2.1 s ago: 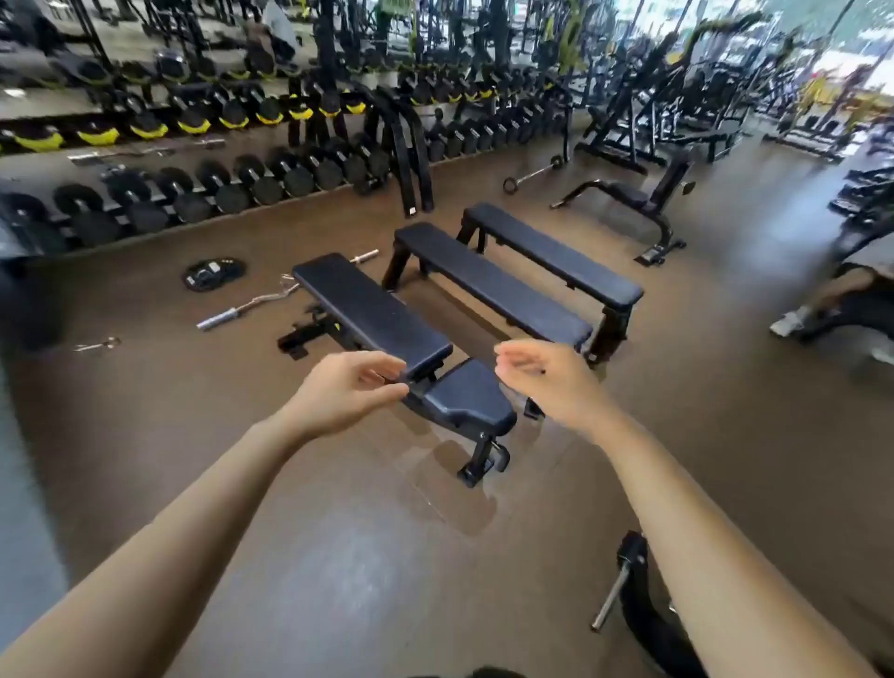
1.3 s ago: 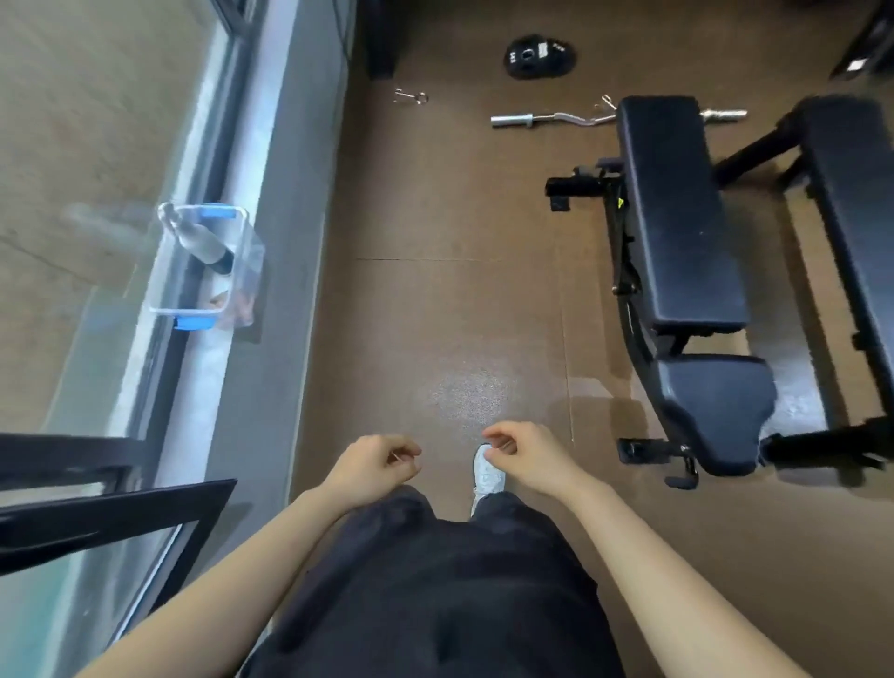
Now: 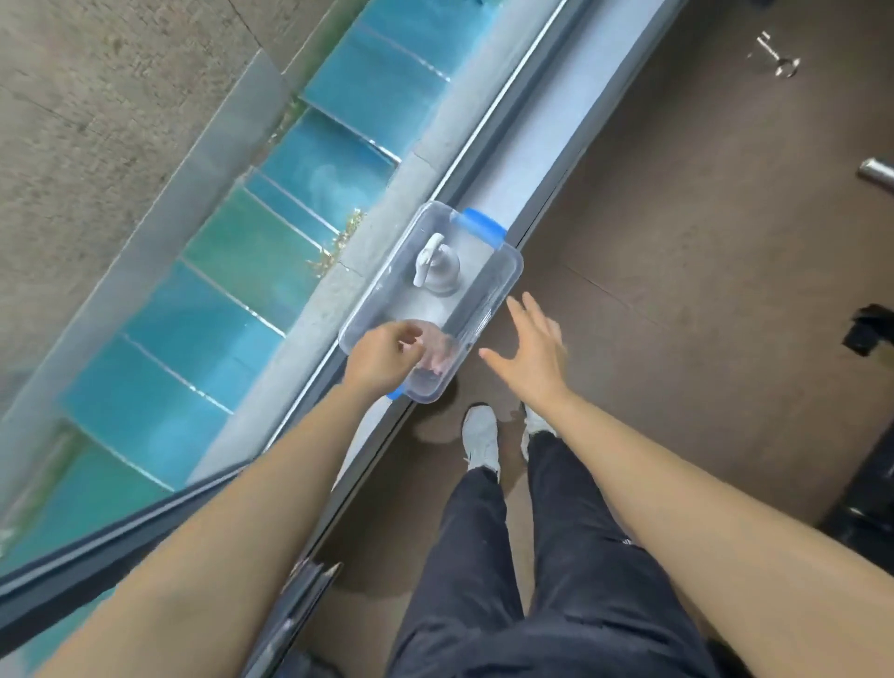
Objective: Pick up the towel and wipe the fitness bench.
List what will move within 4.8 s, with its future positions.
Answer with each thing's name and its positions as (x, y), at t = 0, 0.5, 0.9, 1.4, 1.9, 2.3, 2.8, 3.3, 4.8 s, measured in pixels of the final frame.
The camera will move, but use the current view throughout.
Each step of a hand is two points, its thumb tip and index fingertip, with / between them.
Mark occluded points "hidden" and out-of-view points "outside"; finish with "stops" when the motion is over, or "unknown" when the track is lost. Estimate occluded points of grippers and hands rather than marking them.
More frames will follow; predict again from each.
pink and white striped towel: (432, 348) (436, 340) (448, 338) (619, 414) outside outside outside outside outside
left hand: (421, 344)/(421, 338) (440, 330)/(425, 332) (433, 344)/(426, 346) (577, 427)/(568, 387) outside outside outside outside outside
right hand: (481, 348)/(510, 298) (469, 341)/(504, 294) (478, 354)/(496, 306) (630, 438)/(636, 450) outside outside outside outside outside

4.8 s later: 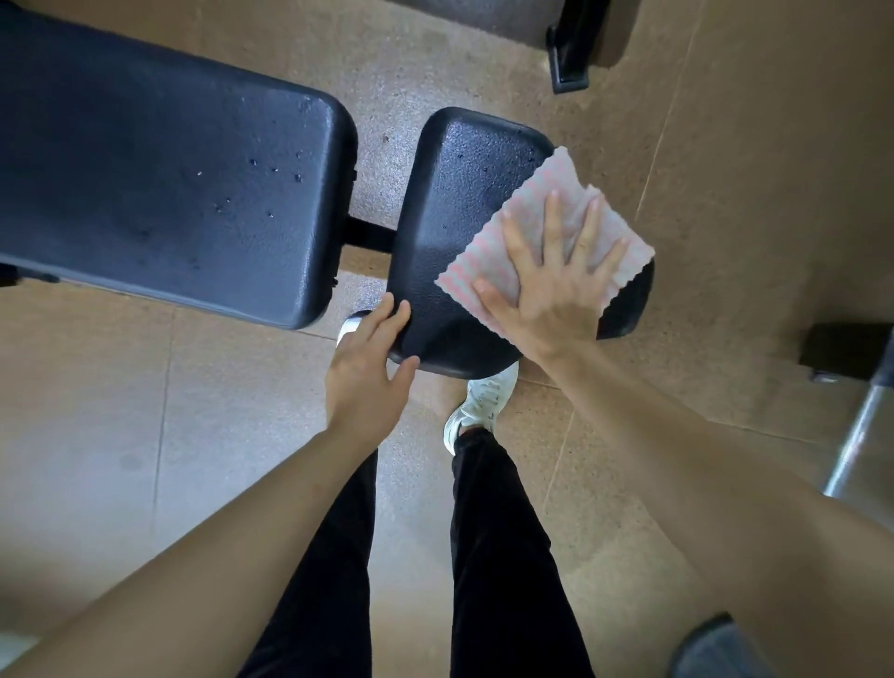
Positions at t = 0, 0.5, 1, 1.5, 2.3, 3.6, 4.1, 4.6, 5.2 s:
pink and white striped towel: (545, 249) (448, 291) (476, 168) (465, 153) (487, 137) (407, 367) (412, 352) (476, 379) (692, 279)
left hand: (412, 361)/(403, 305) (398, 362)/(392, 312) (388, 369)/(386, 309) (384, 319)/(389, 277) (487, 140)/(483, 106) (403, 349)/(407, 355) (366, 336)/(384, 346) (407, 323)/(407, 319) (490, 372)/(464, 302)
right hand: (479, 275)/(511, 211) (399, 354)/(392, 295) (441, 185)/(447, 111) (460, 154)/(478, 67) (521, 294)/(557, 233) (474, 397)/(480, 405) (442, 371)/(429, 366) (553, 365)/(518, 359) (692, 284)/(671, 282)

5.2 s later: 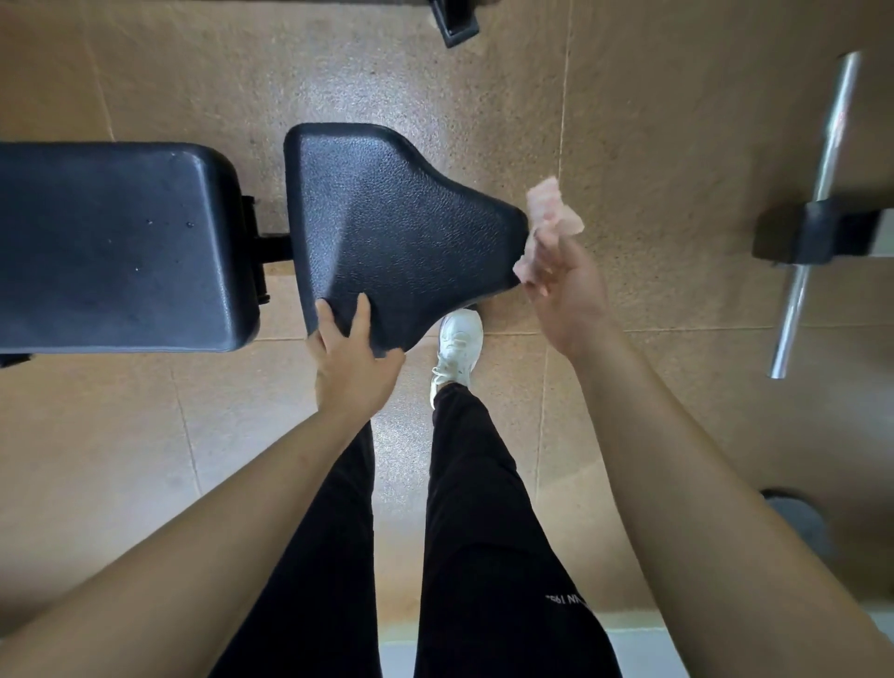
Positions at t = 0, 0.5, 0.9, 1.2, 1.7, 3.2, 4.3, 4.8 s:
pink and white striped towel: (546, 226) (390, 159) (163, 260) (89, 288) (39, 221) (117, 259) (127, 273) (14, 211)
left hand: (396, 349)/(362, 294) (349, 338)/(338, 304) (171, 273)/(160, 234) (81, 317)/(81, 315) (49, 267)/(40, 206) (92, 345)/(69, 316) (102, 361)/(50, 317) (50, 358)/(38, 329)
right hand: (547, 231)/(530, 234) (374, 168)/(364, 174) (182, 263)/(181, 252) (102, 288)/(74, 251) (82, 228)/(39, 221) (148, 314)/(135, 268) (132, 345)/(96, 304) (17, 271)/outside

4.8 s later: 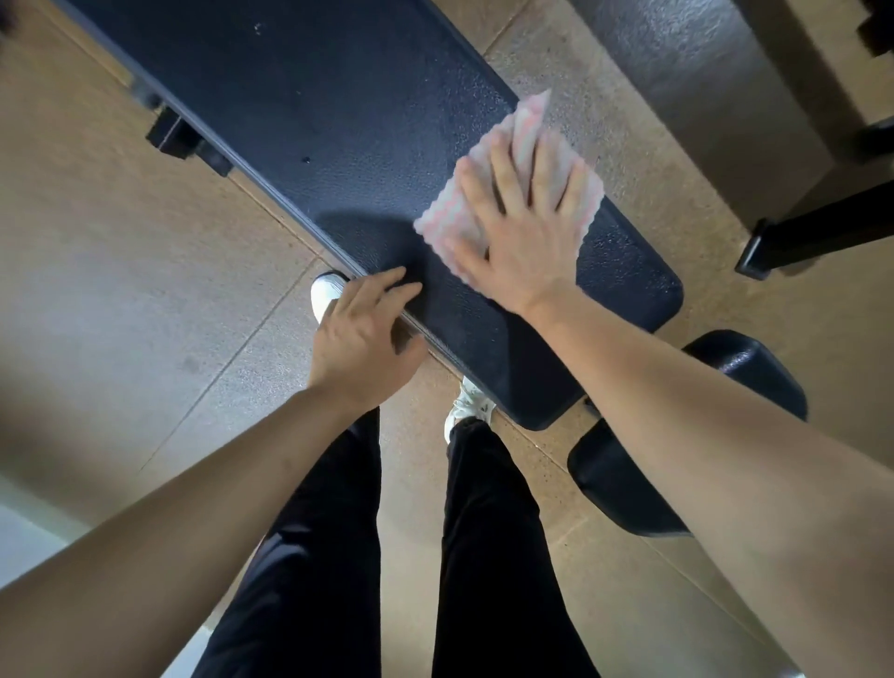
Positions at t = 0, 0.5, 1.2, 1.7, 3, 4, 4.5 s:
pink and white striped towel: (511, 196) (434, 237) (345, 159) (329, 64) outside outside outside
left hand: (418, 332)/(415, 288) (321, 223)/(269, 136) (284, 219)/(267, 142) (179, 130)/(159, 73) (127, 82)/(97, 4) outside outside
right hand: (454, 233)/(475, 163) (399, 296)/(381, 232) (290, 215)/(295, 140) (280, 83)/(296, 14) outside outside outside

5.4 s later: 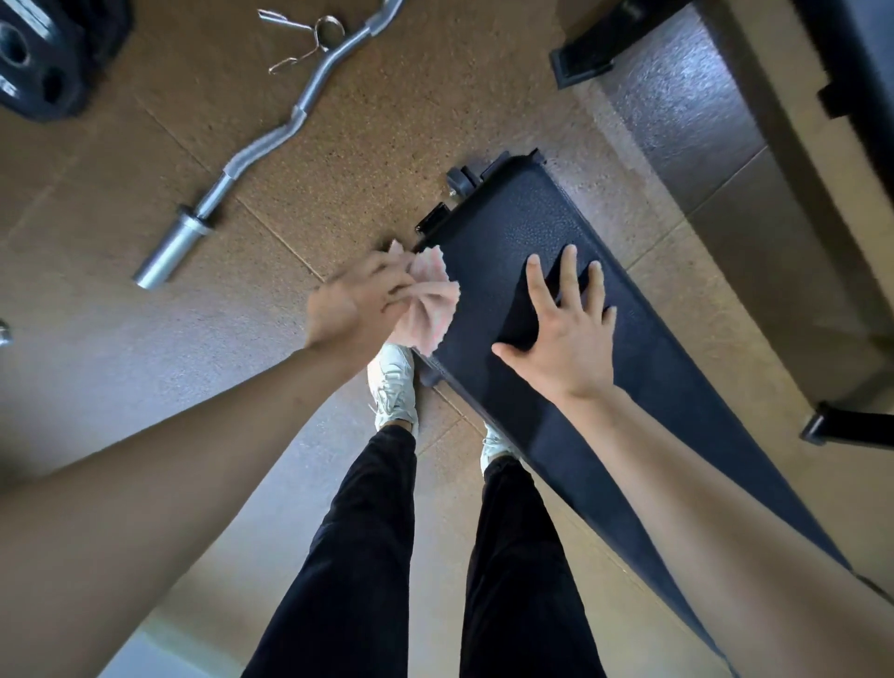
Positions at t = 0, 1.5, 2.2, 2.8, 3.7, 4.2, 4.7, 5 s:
pink and white striped towel: (423, 296) (384, 260) (461, 409) (544, 491) (589, 532) (637, 584) (703, 651) (737, 670)
left hand: (409, 296)/(411, 283) (420, 337)/(381, 269) (439, 384)/(447, 387) (533, 451)/(540, 468) (579, 487)/(569, 498) (569, 574)/(601, 518) (655, 608)/(659, 559) (708, 657)/(742, 615)
right hand: (496, 348)/(538, 261) (495, 343)/(536, 253) (579, 401)/(600, 356) (621, 485)/(659, 446) (608, 540)/(598, 530) (654, 610)/(630, 574) (725, 672)/(701, 633) outside/(732, 651)

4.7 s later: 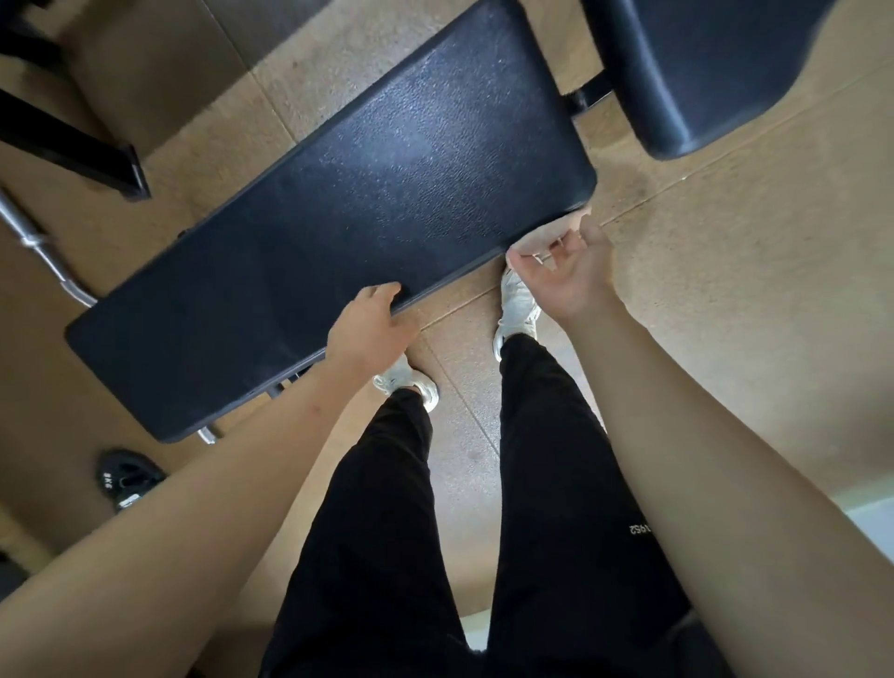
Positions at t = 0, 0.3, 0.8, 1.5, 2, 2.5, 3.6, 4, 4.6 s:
pink and white striped towel: (548, 235) (596, 190) (578, 111) outside (378, 62) (273, 139) (137, 256) (60, 324) outside
left hand: (410, 314)/(394, 281) (501, 258)/(484, 192) (490, 241)/(477, 164) (418, 185)/(380, 125) (374, 202)/(350, 160) (292, 247)/(229, 223) (200, 344)/(165, 326) (131, 426)/(107, 409) outside
right hand: (568, 220)/(541, 223) (616, 178)/(587, 182) (573, 99)/(547, 115) (485, 92)/(496, 6) (398, 130)/(373, 78) (311, 195)/(265, 147) (180, 287)/(139, 257) (106, 343)/(73, 330) outside

